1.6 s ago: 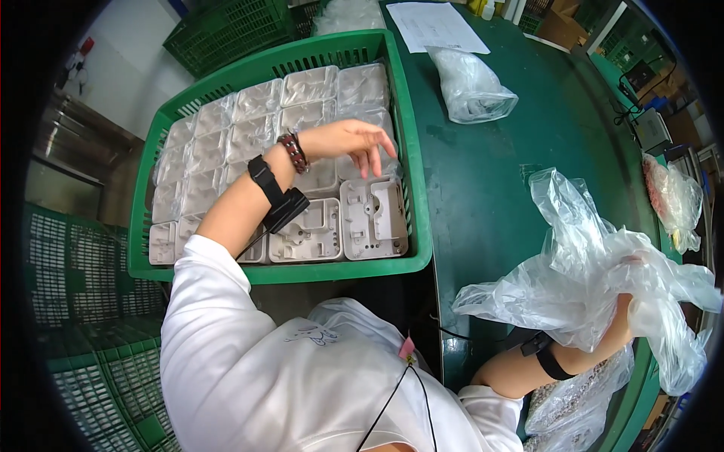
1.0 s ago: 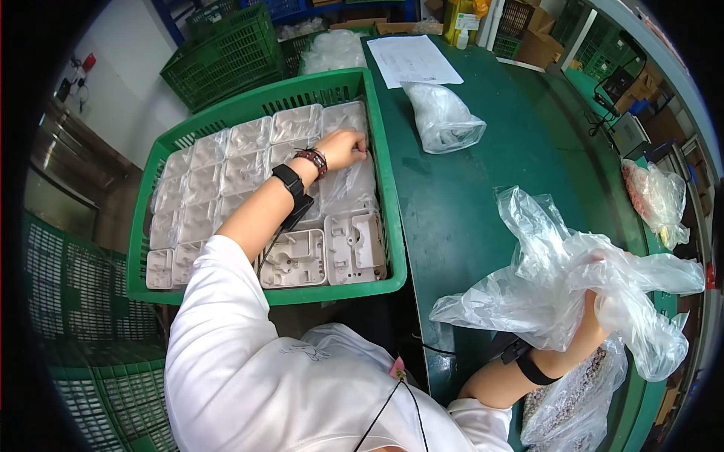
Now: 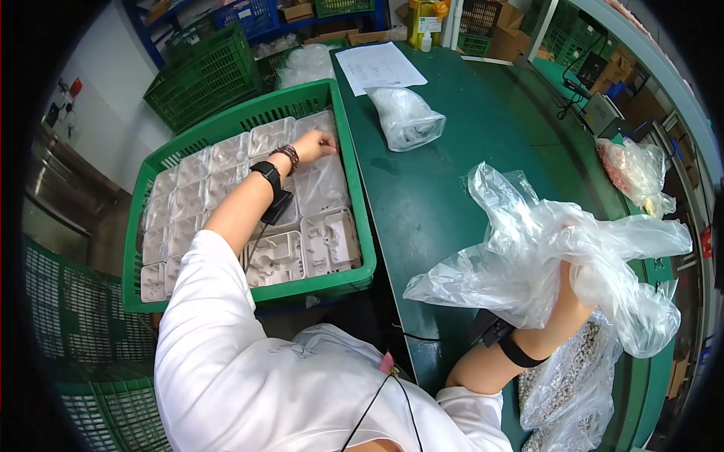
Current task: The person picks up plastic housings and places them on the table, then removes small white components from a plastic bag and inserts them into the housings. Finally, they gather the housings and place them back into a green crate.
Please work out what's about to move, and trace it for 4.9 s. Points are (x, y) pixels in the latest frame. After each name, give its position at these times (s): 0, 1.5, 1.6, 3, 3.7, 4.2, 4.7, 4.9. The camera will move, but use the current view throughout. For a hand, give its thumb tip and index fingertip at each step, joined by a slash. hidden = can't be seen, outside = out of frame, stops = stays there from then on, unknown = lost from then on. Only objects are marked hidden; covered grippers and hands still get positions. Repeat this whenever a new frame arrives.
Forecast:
bunch of clear plastic bags: (554, 258) (439, 175) (438, 178) (290, 138) (283, 152) (227, 217) (278, 177) (282, 180)
clear plastic bag: hidden hidden hidden (233, 229) (235, 233) (195, 215) hidden hidden
left hand: (336, 151)/(332, 149) (253, 205)/(248, 201) (255, 204)/(250, 200) (208, 218)/(206, 211) (208, 214)/(206, 212) (186, 202)/(194, 202) (170, 224)/(167, 225) (174, 230)/(170, 230)
right hand: (559, 241)/(574, 218) (433, 168)/(437, 157) (425, 171)/(432, 158) (288, 128)/(294, 120) (270, 151)/(279, 135) (225, 228)/(204, 185) (273, 187)/(274, 171) (279, 188)/(280, 173)

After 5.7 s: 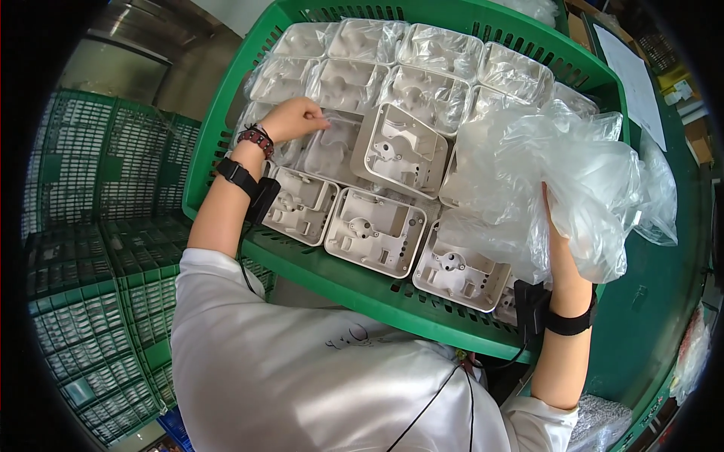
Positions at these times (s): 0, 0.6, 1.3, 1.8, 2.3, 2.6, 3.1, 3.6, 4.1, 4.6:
bunch of clear plastic bags: (543, 183) (477, 219) (491, 214) (489, 221) (484, 210) (478, 208) (532, 400) (578, 396) (582, 426) (580, 425)
clear plastic bag: (336, 147) (327, 91) hidden hidden hidden hidden hidden hidden hidden hidden
clear plastic bag: hidden hidden (261, 123) (256, 126) (248, 119) (201, 109) (656, 182) hidden hidden hidden
left hand: (321, 122)/(310, 125) (317, 95)/(319, 80) (250, 98)/(244, 97) (199, 92)/(196, 93) (222, 89)/(218, 90) (156, 96)/(153, 101) (577, 398)/(598, 376) (635, 418)/(636, 408) (623, 438)/(612, 438) (622, 444)/(615, 438)
right hand: (545, 194)/(551, 177) (481, 244)/(490, 216) (484, 254)/(501, 223) (486, 252)/(503, 216) (481, 246)/(495, 209) (488, 222)/(496, 185) (526, 338)/(587, 274) (587, 398)/(597, 395) (577, 420)/(600, 417) (587, 410)/(616, 413)

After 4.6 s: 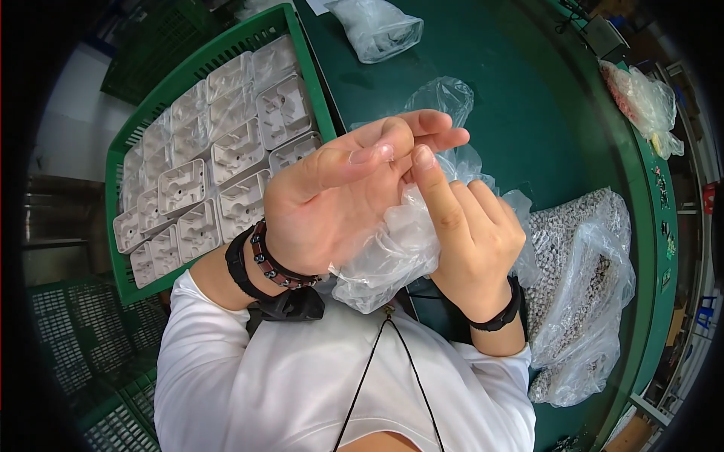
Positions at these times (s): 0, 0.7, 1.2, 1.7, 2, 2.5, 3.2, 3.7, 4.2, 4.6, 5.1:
bunch of clear plastic bags: (407, 226) (454, 186) (432, 194) (418, 215) (422, 216) (419, 218) (411, 189) (410, 205) (414, 217) (415, 222) (422, 196)
left hand: (368, 152)/(382, 169) (441, 147)/(446, 99) (411, 162)/(431, 175) (410, 145)/(432, 165) (420, 150)/(437, 174) (436, 168)/(446, 193) (392, 119)/(408, 132) (410, 143)/(415, 166) (420, 153)/(429, 182) (433, 167)/(447, 186) (393, 118)/(408, 135)
right hand: (429, 210)/(400, 159) (428, 250)/(446, 232) (448, 187)/(477, 155) (441, 184)/(460, 172) (449, 183)/(465, 177) (455, 197)/(471, 192) (442, 236)/(449, 227) (434, 201)/(440, 188) (445, 187)/(460, 183) (458, 192)/(471, 192) (459, 218)/(473, 215)

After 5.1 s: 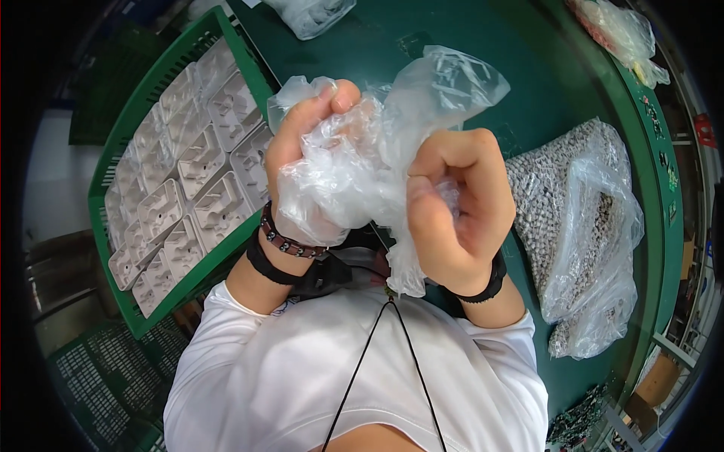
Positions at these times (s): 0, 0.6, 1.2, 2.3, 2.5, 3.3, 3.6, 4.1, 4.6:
bunch of clear plastic bags: (362, 164) (402, 153) (394, 130) (435, 89) (461, 73) (440, 76) hidden hidden hidden
stuffed clear plastic bag: (311, 15) (311, 15) (311, 15) (311, 15) outside (450, 59) (431, 88) (426, 57) (285, 25)
left hand: (315, 88)/(336, 101) (382, 106)/(435, 104) (394, 84)/(429, 86) (412, 114)/(430, 65) (323, 6)/outside (451, 138)/(460, 129) (384, 66)/(397, 44) (402, 44)/(400, 22) (433, 28)/(422, 33)
right hand: (410, 180)/(423, 174) (427, 88)/(448, 62) (398, 99)/(417, 73) (424, 79)/(419, 61) (475, 55)/(473, 40) (460, 55)/(431, 41) (419, 80)/(401, 65) (389, 105)/(413, 44) (365, 67)/(371, 35)

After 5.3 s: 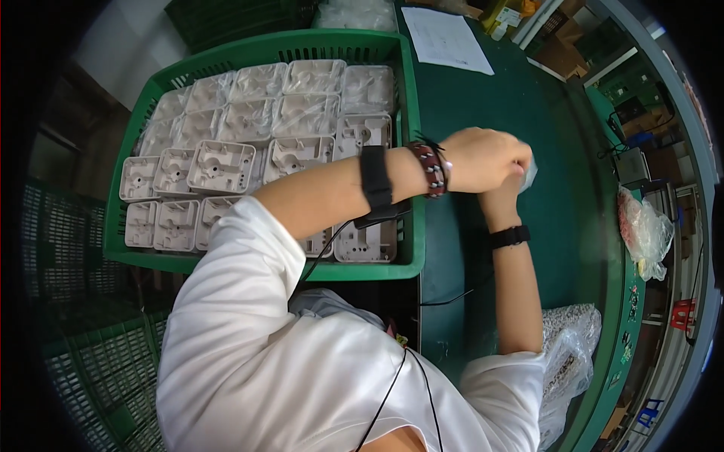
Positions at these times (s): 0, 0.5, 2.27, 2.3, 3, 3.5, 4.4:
stuffed clear plastic bag: (523, 172) (487, 89) (483, 81) stops
small bunch of clear plastic bags: hidden hidden (355, 78) (350, 73) (366, 64) (354, 76) (336, 91)
clear plastic bag: hidden hidden (310, 103) (310, 103) (301, 120) (258, 107) hidden
left hand: (515, 176)/(513, 171) (350, 80)/(352, 76) (273, 52)/(269, 58) (261, 46)/(260, 54) (286, 91)/(286, 85) (245, 78)/(251, 84) (226, 118)/(223, 115)
right hand: (479, 157)/(482, 141) (464, 120)/(467, 111) (362, 89)/(367, 86) (359, 87)/(364, 84) (359, 83)/(372, 70) (354, 94)/(365, 74) (357, 100)/(360, 78)

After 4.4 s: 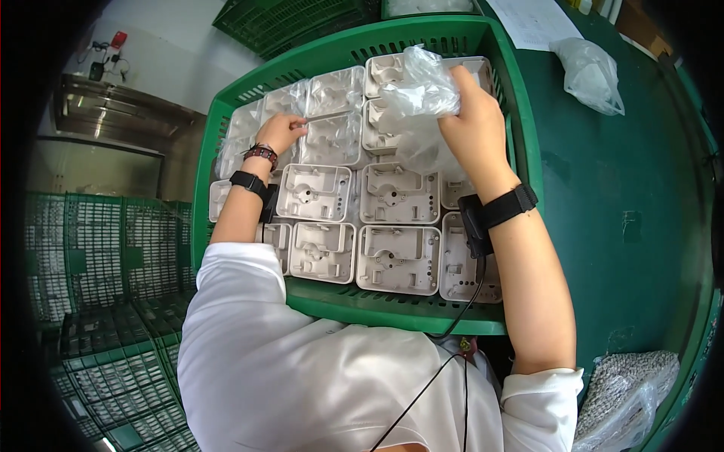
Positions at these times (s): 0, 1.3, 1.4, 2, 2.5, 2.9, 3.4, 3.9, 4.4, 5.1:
small bunch of clear plastic bags: (421, 99) (395, 121) (404, 119) (393, 118) (390, 130) (394, 126) (395, 136) (401, 126) (380, 151) (390, 131)
clear plastic bag: (285, 102) hidden hidden hidden (279, 108) (268, 109) (191, 136) (206, 139) (250, 94) hidden
left hand: (304, 130)/(299, 127) (308, 82)/(299, 83) (316, 82)/(304, 84) (336, 71)/(347, 67) (258, 92)/(255, 95) (240, 94)/(241, 102) (249, 133)/(247, 128) (264, 136)/(259, 135) (243, 75)/(255, 74) (227, 150)/(221, 142)
right hand: (448, 108)/(446, 81) (428, 121)/(422, 98) (437, 126)/(431, 101) (416, 119)/(412, 88) (410, 123)/(408, 106) (415, 122)/(410, 103) (420, 128)/(412, 108) (437, 127)/(434, 119) (398, 144)/(386, 107) (398, 130)/(396, 111)

